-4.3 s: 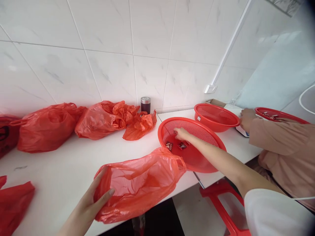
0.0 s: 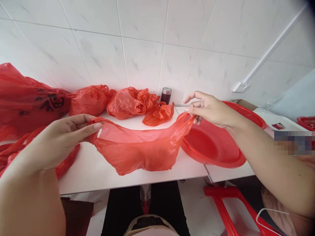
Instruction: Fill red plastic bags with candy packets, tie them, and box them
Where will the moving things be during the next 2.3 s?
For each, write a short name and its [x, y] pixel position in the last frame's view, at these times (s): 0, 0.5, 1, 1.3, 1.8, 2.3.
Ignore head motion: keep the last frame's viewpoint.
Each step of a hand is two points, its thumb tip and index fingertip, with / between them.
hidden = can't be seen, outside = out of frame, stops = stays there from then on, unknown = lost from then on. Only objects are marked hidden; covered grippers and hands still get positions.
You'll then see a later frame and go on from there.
red plastic bag: [140, 148] [144, 138] [134, 145] [127, 151] [132, 139] [131, 149]
left hand: [103, 128]/[105, 124] [116, 99]/[120, 105] [149, 119]/[146, 122] [136, 111]/[136, 122] [130, 130]/[136, 131] [133, 130]/[142, 122]
right hand: [182, 116]/[181, 111] [176, 106]/[175, 96] [127, 102]/[121, 93] [137, 117]/[138, 112] [139, 116]/[134, 115] [145, 120]/[144, 125]

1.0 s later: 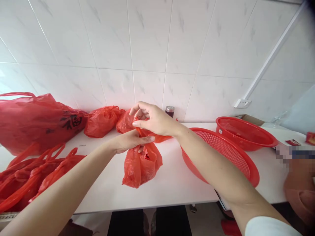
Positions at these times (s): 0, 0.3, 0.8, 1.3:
red plastic bag: [141, 161] [134, 166] [139, 155] [138, 165]
left hand: [154, 137]/[151, 139] [144, 129]/[143, 139] [137, 147]/[142, 147] [139, 146]/[148, 139]
right hand: [137, 123]/[133, 117] [144, 135]/[144, 130] [146, 133]/[141, 132] [150, 137]/[150, 142]

